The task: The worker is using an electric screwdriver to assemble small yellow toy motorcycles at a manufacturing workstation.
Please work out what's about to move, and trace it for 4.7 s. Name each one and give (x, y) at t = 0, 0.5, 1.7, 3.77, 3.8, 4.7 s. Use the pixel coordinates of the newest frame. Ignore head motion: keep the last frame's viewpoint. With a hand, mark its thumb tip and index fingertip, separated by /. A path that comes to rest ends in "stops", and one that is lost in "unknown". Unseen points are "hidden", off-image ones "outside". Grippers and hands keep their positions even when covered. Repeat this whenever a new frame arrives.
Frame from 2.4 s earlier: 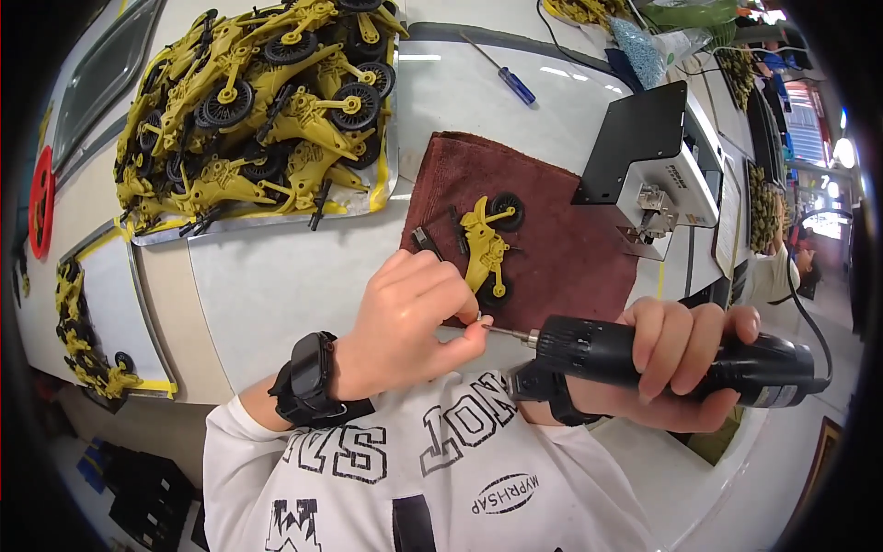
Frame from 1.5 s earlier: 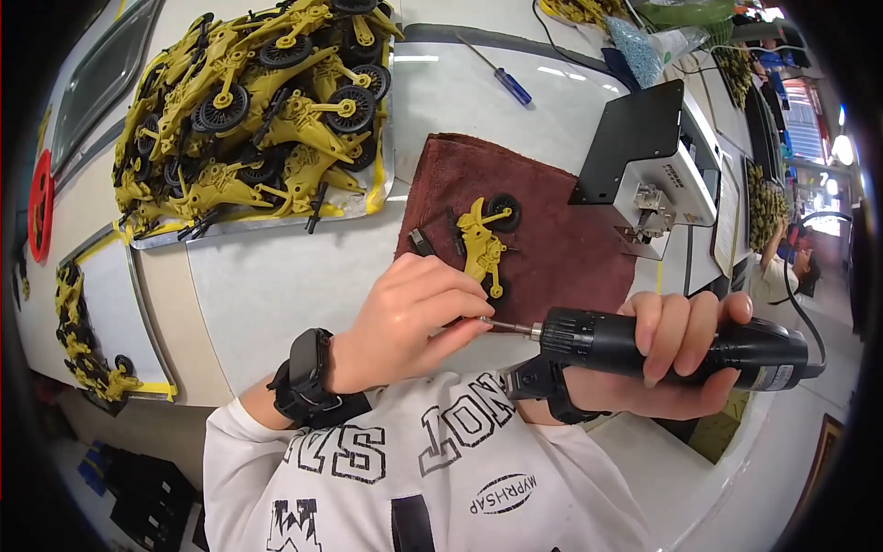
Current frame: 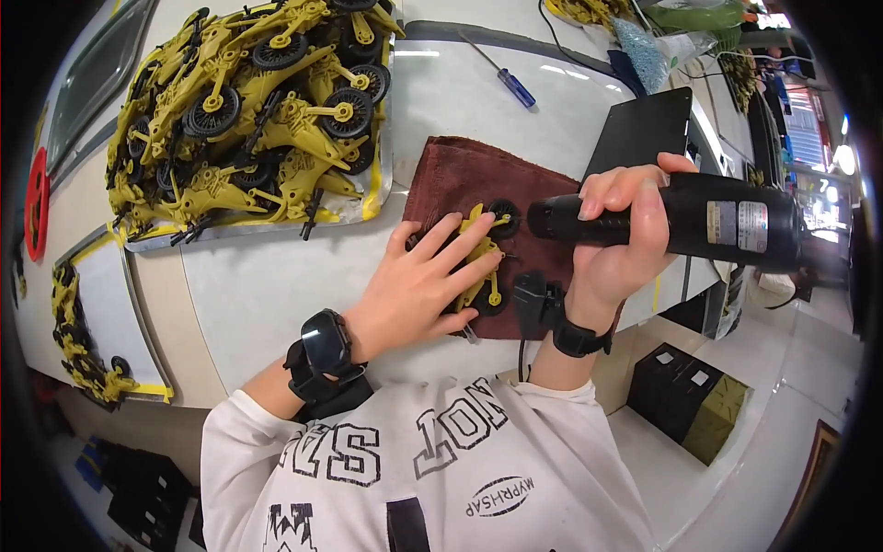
black electric screwdriver: (669, 218) (664, 223) (740, 268) (650, 264) (649, 264) (657, 263)
right hand: (650, 192)/(665, 147) (636, 195)/(664, 159) (747, 240)/(766, 225) (610, 238)/(656, 184) (612, 238)/(656, 183) (633, 238)/(669, 180)

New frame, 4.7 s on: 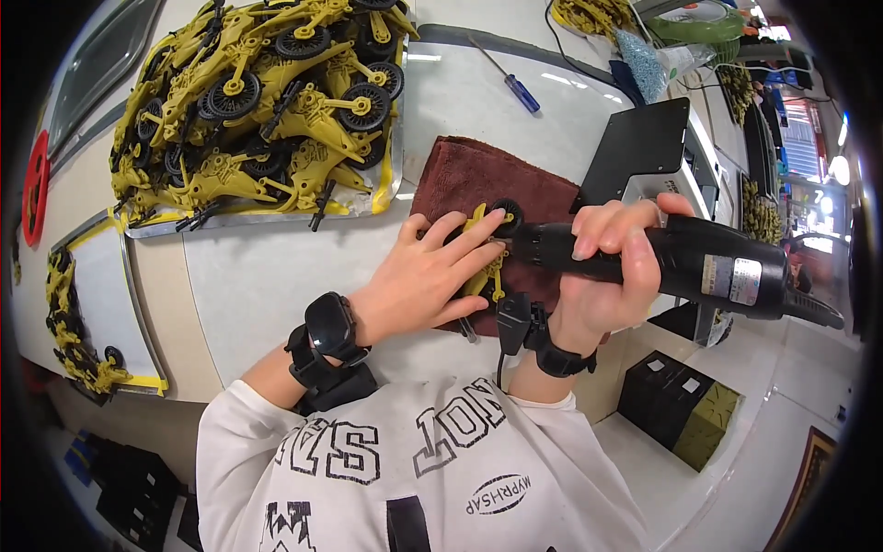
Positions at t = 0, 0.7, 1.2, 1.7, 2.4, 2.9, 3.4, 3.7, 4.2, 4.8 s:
black electric screwdriver: (657, 258) (656, 255) (662, 261) (663, 261) (656, 263) (632, 265) (634, 297) (750, 306) (708, 333) (617, 390)
left hand: (478, 302)/(495, 249) (477, 302)/(497, 246) (476, 302)/(498, 247) (477, 302)/(496, 243) (477, 302)/(499, 248) (476, 301)/(487, 261) (467, 311)/(488, 255) (458, 316)/(501, 247) (453, 321)/(499, 249) (463, 312)/(499, 251)
right hand: (636, 235)/(669, 183) (639, 235)/(667, 181) (641, 238)/(674, 185) (642, 240)/(676, 187) (632, 241)/(669, 188) (576, 235)/(623, 181) (562, 262)/(620, 225) (773, 283)/(787, 275) (722, 314)/(744, 283) (554, 392)/(632, 347)

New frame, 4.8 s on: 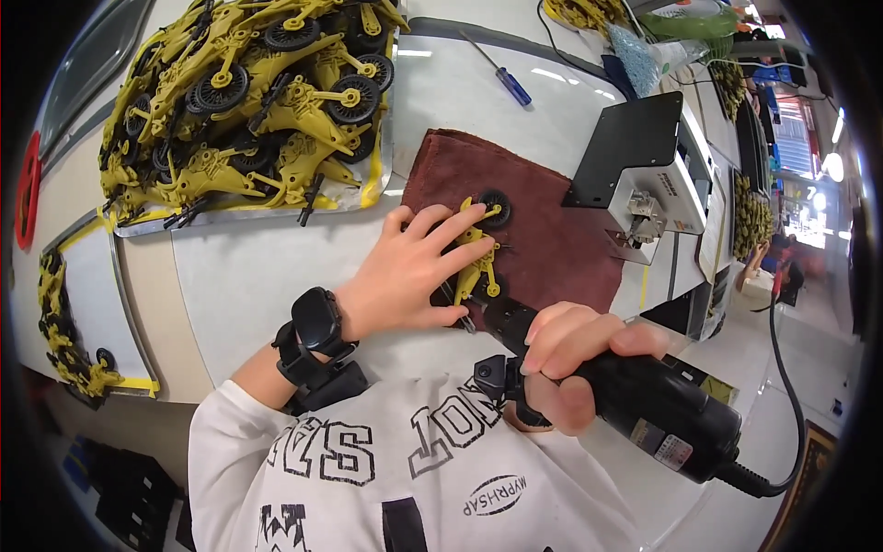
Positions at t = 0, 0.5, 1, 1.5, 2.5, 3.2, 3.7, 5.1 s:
black electric screwdriver: (614, 382) (581, 380) (748, 343) (694, 343) (625, 339) (691, 319) (685, 316) (672, 310)
yellow toy motorcycle: (475, 250) (475, 246) (480, 248) (475, 250) (477, 246) (96, 294) (101, 365) (97, 379)
left hand: (455, 307)/(490, 244) (459, 302)/(490, 245) (457, 307)/(493, 245) (456, 305)/(489, 244) (457, 302)/(492, 244) (188, 324)/(88, 301) (124, 342)/(91, 341) (113, 351)/(70, 383)
right hand: (549, 386)/(628, 338) (497, 349)/(561, 320) (752, 321)/(781, 302) (689, 324)/(721, 292) (571, 327)/(627, 304) (753, 330)/(744, 326) (720, 303)/(718, 288) (713, 291)/(699, 298)

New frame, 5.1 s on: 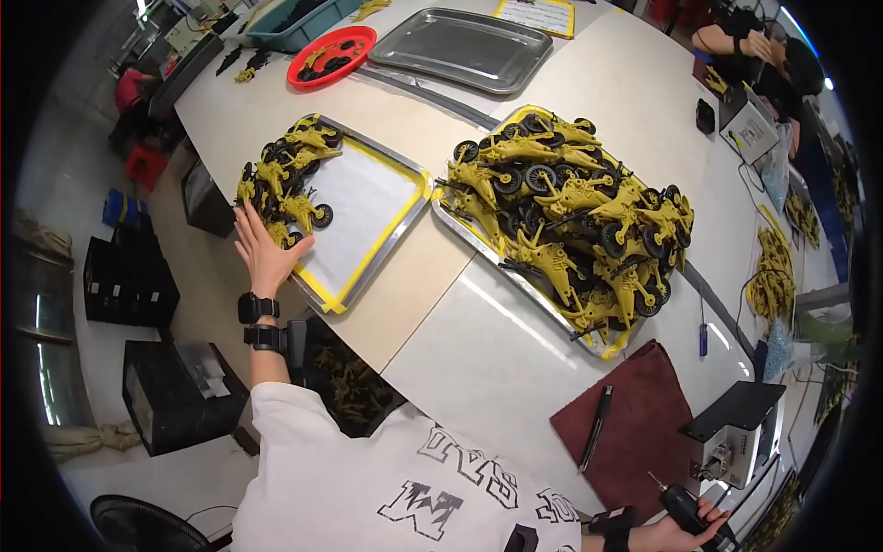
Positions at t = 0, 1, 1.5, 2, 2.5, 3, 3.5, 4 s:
black electric screwdriver: (697, 522) (679, 551) (675, 540) (673, 543) (672, 540) (676, 538) (704, 551) (750, 502)
yellow toy motorcycle: hidden (515, 143) (628, 384) (649, 422) (626, 412) stops
left hand: (311, 239)/(248, 202) (498, 154)/(519, 128) (617, 400)/(648, 364) (633, 428)/(657, 438) (589, 439)/(648, 406) (586, 443)/(646, 415) (586, 441)/(638, 411) (592, 443)/(637, 408)
right hand: (727, 518)/(717, 520) (698, 549)/(708, 538) (694, 538)/(703, 529) (691, 543)/(702, 533) (690, 540)/(701, 530) (694, 538)/(704, 528) outside/(730, 547) (760, 479)/(773, 479)

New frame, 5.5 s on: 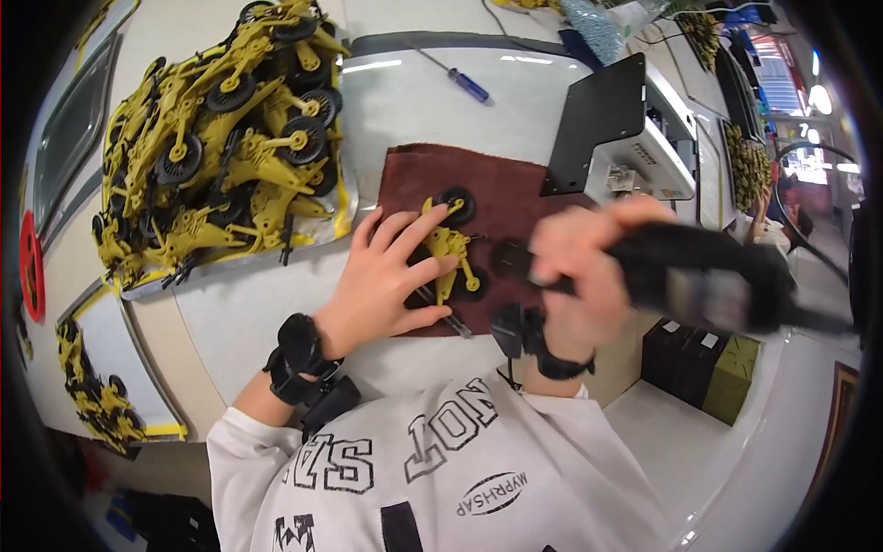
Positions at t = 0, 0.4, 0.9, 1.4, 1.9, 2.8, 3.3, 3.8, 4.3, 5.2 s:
black electric screwdriver: (642, 269) (738, 213) (654, 291) (576, 232) (741, 296) (638, 214) (607, 168) (603, 168) (621, 183) (695, 303)
right hand: (590, 248)/(624, 196) (738, 167)/(746, 169) (625, 284)/(685, 211) (485, 205)/(526, 162) (770, 261)/(790, 239) (585, 174)/(631, 126) (552, 134)/(583, 97) (540, 141)/(578, 110) (550, 158)/(592, 127) (742, 379)/(719, 242)

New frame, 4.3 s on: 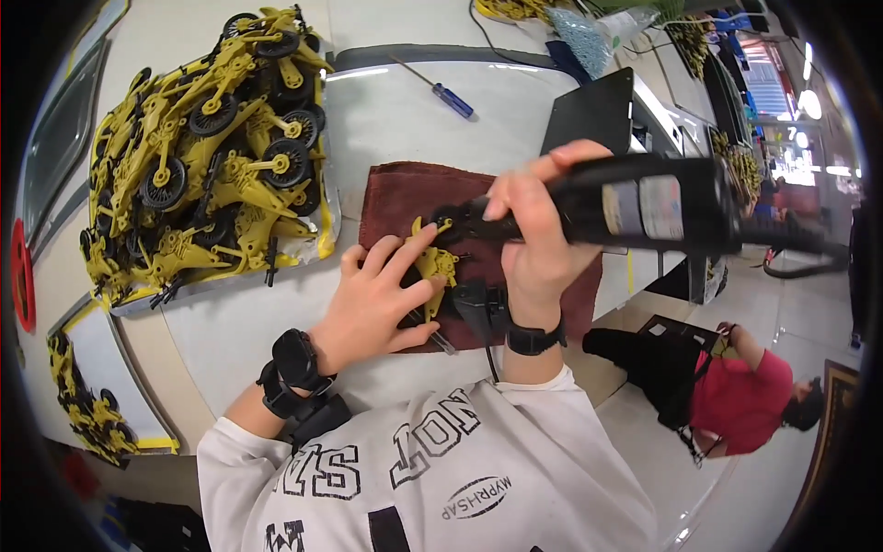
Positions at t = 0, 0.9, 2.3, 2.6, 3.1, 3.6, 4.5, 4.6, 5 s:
black electric screwdriver: (593, 204) (671, 316) (730, 324) (716, 236) (575, 406) (545, 403) (655, 334) (654, 324) (650, 303)
yellow toy motorcycle: (435, 268) (433, 269) (431, 268) (433, 268) (432, 267) (434, 268) (326, 360) (125, 361) (97, 389)
left hand: (427, 326)/(436, 284) (427, 329)/(434, 286) (425, 326)/(451, 282) (424, 323)/(449, 280) (425, 324)/(452, 277) (422, 326)/(451, 279) (342, 406)/(311, 361) (179, 401)/(120, 375) (112, 378)/(88, 370)
right hand: (522, 181)/(565, 148) (721, 388)/(696, 256) (760, 416)/(768, 282) (769, 299)/(730, 196) (608, 480)/(585, 362) (569, 476)/(525, 357) (721, 365)/(700, 335) (714, 358)/(697, 317) (700, 332)/(673, 254)

